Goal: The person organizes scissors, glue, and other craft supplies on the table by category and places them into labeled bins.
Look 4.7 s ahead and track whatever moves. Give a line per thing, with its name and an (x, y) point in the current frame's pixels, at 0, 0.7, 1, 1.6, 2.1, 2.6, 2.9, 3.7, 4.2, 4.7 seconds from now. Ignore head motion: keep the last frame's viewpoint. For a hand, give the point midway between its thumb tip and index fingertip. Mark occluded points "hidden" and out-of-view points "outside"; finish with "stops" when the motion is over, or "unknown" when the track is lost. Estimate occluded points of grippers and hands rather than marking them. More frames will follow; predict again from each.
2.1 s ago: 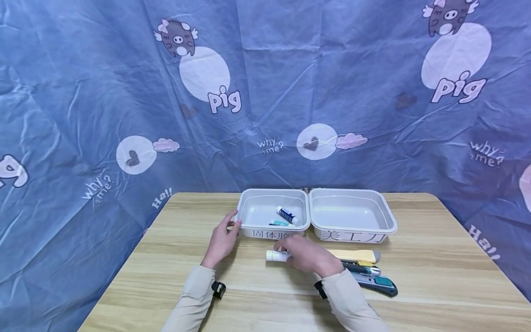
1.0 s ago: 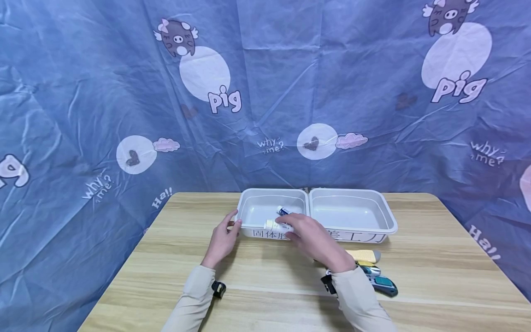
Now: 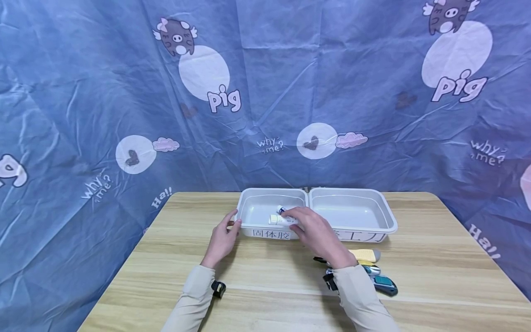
right hand: (291, 224) (293, 225) (293, 226) (295, 226) (295, 225) (294, 225) (295, 224) (311, 227) (343, 244) (360, 268)

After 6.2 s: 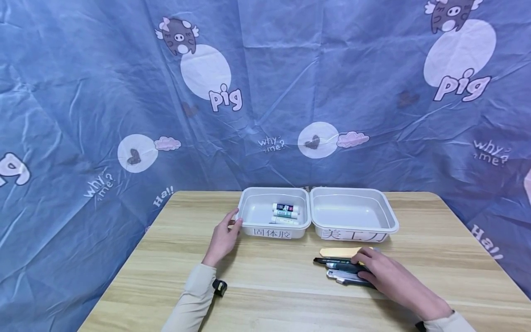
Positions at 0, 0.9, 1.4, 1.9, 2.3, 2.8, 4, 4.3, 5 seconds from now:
pair of slim utility knives, black-yellow and teal: (347, 265) (342, 246) (343, 237) (344, 223) (345, 217) (344, 213) (352, 218) (351, 219) (345, 224)
right hand: (363, 272) (358, 255) (356, 243) (363, 231) (360, 224) (360, 220) (367, 219) stops

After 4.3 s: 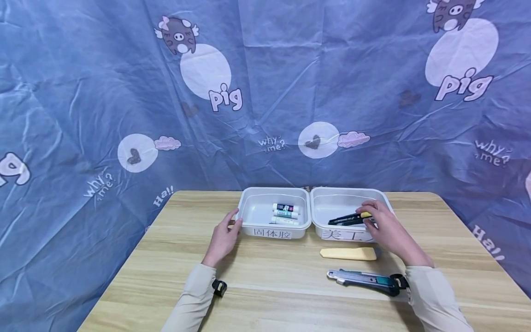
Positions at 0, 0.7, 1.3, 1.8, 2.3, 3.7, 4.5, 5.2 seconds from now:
large teal and silver utility knife: (364, 280) (364, 280) (364, 280) (364, 280) (364, 280) (360, 269) (353, 244) (352, 224)
right hand: (369, 219) (367, 219) (369, 234) (373, 259) (376, 282) (378, 276) (370, 251) (370, 231)

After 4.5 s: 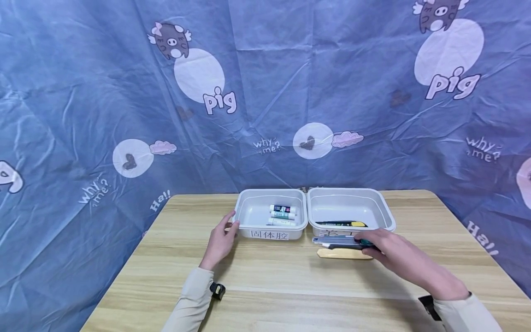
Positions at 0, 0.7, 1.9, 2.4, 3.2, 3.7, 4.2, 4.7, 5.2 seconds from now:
large teal and silver utility knife: (348, 243) (347, 223) (347, 206) (347, 217) stops
right hand: (366, 249) (365, 229) (362, 210) (365, 211) (368, 211) (369, 218) (361, 235) (353, 252) (354, 256)

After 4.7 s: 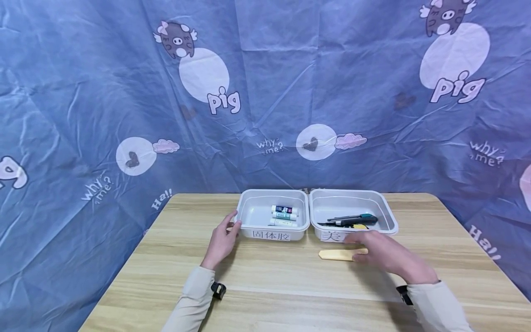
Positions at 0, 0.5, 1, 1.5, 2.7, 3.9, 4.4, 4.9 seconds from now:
pale yellow utility knife: (349, 255) (349, 255) (350, 255) (351, 256) (346, 249) (359, 224) stops
right hand: (355, 254) (356, 258) (360, 259) (361, 262) (357, 254) (373, 232) stops

